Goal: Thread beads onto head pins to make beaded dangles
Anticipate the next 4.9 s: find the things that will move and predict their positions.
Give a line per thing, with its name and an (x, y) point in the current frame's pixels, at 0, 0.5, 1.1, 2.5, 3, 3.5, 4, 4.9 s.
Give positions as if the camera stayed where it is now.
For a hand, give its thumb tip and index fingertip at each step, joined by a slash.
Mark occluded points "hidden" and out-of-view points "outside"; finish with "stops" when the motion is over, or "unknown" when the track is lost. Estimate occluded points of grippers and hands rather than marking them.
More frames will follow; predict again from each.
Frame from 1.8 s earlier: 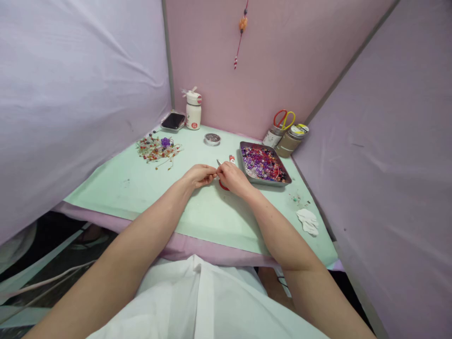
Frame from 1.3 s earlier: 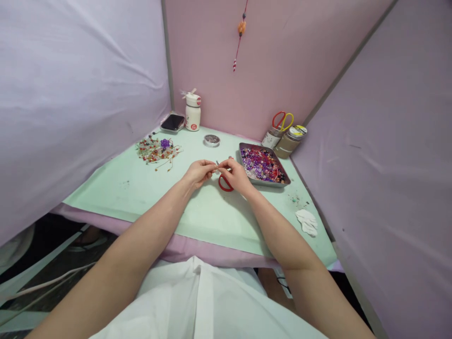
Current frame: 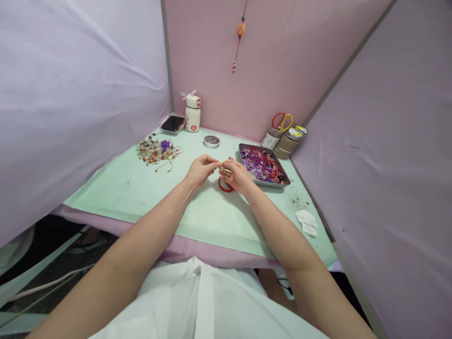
small beaded dangle: (220, 165) (219, 166) (219, 168) (218, 173) (219, 172) (220, 172) (220, 172) (216, 176)
left hand: (222, 164)/(215, 163) (221, 164)/(216, 164) (222, 167)/(217, 165) (218, 173)/(218, 175) (222, 170)/(220, 171) (223, 170)/(220, 172) (222, 170)/(220, 174) (221, 174)/(217, 175)
right hand: (222, 164)/(224, 164) (221, 165)/(224, 166) (220, 168)/(223, 170) (220, 172)/(221, 172) (222, 174)/(223, 170) (222, 172)/(223, 172) (222, 169)/(223, 170) (219, 172)/(219, 175)

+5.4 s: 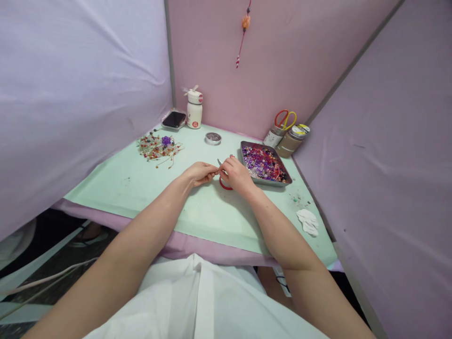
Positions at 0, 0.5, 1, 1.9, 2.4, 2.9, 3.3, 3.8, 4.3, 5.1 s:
red-handled scissors: (224, 180) (224, 180) (224, 180) (224, 180) (224, 180) (224, 180) (224, 180) (224, 180) (225, 173) (221, 163)
small beaded dangle: (218, 171) (219, 167) (222, 163) (224, 163) (223, 165) (222, 167) (221, 170) (225, 165) (209, 153) (204, 149)
left hand: (221, 171)/(217, 172) (222, 166)/(219, 168) (222, 163)/(221, 165) (224, 163)/(222, 165) (221, 162)/(221, 165) (224, 164)/(220, 166) (221, 170)/(220, 170) (224, 169)/(226, 162) (208, 152)/(207, 150) (200, 151)/(200, 146)
right hand: (220, 169)/(219, 173) (226, 164)/(224, 164) (223, 163)/(223, 164) (224, 164)/(226, 167) (232, 162)/(235, 165) (228, 166)/(229, 168) (231, 164)/(232, 166) (230, 161)/(228, 164) (227, 177)/(227, 175) (215, 169)/(220, 161)

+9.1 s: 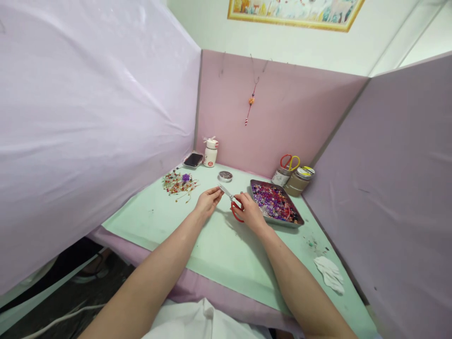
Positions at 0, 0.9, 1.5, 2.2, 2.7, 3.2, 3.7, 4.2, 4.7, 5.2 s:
thin red cord: hidden hidden hidden (290, 196) (288, 204) (272, 203) (255, 202) (235, 201) (226, 192) (229, 183)
left hand: (221, 192)/(221, 188) (223, 188)/(223, 184) (227, 192)/(227, 187) (228, 211)/(231, 211) (230, 206)/(233, 206) (236, 203)/(235, 208) (236, 208)/(237, 204) (235, 195)/(234, 194) (213, 181)/(214, 182) (187, 175)/(189, 175)
right hand: (235, 204)/(233, 199) (234, 208)/(233, 200) (235, 204)/(233, 205) (289, 197)/(291, 196) (291, 202)/(288, 204) (224, 217)/(223, 219) (229, 212)/(227, 212) (242, 203)/(242, 205) (240, 205)/(237, 203) (274, 193)/(269, 194)

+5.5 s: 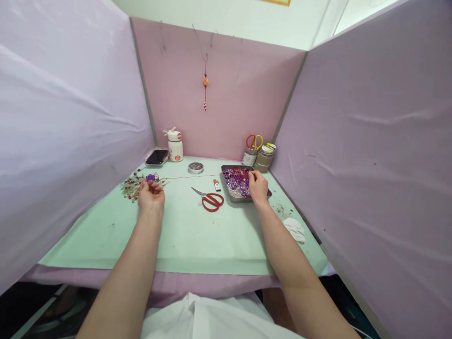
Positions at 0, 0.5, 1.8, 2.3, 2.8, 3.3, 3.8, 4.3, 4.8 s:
thin red cord: (200, 176) (197, 194) (189, 183) (200, 185) (202, 185) (204, 185) (198, 191) (203, 187) (203, 189)
left hand: (145, 180)/(146, 179) (159, 177)/(159, 177) (199, 190)/(201, 191) (201, 192)/(202, 194) (202, 194)/(199, 197) (197, 188)/(198, 190) (197, 185)/(198, 185) (203, 189)/(204, 191) (204, 191)/(206, 195)
right hand: (251, 173)/(248, 174) (244, 171)/(243, 175) (195, 170)/(195, 168) (202, 173)/(201, 173) (197, 194)/(195, 195) (213, 181)/(213, 186) (202, 192)/(202, 196) (206, 187)/(204, 187) (206, 187)/(204, 189)

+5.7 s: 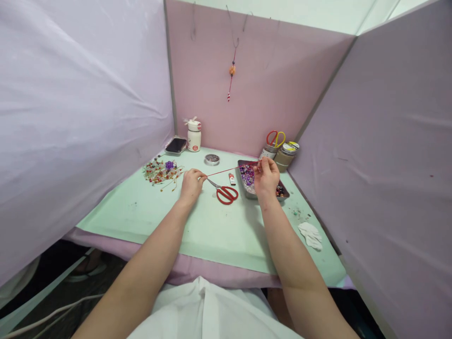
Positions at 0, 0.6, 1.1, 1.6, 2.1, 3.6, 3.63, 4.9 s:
thin red cord: (229, 169) (222, 179) (216, 183) (221, 179) (218, 181) stops
left hand: (206, 176)/(208, 178) (208, 179)/(211, 181) (215, 183)/(219, 185) (216, 181)/(220, 173) (216, 182)/(220, 180) (218, 182)/(218, 184) stops
right hand: (264, 158)/(263, 160) (276, 167)/(277, 165) (218, 184)/(217, 182) (226, 179)/(225, 184) (221, 183)/(220, 186) (222, 183)/(222, 185) (223, 183)/(222, 186) (221, 182)/(218, 184)

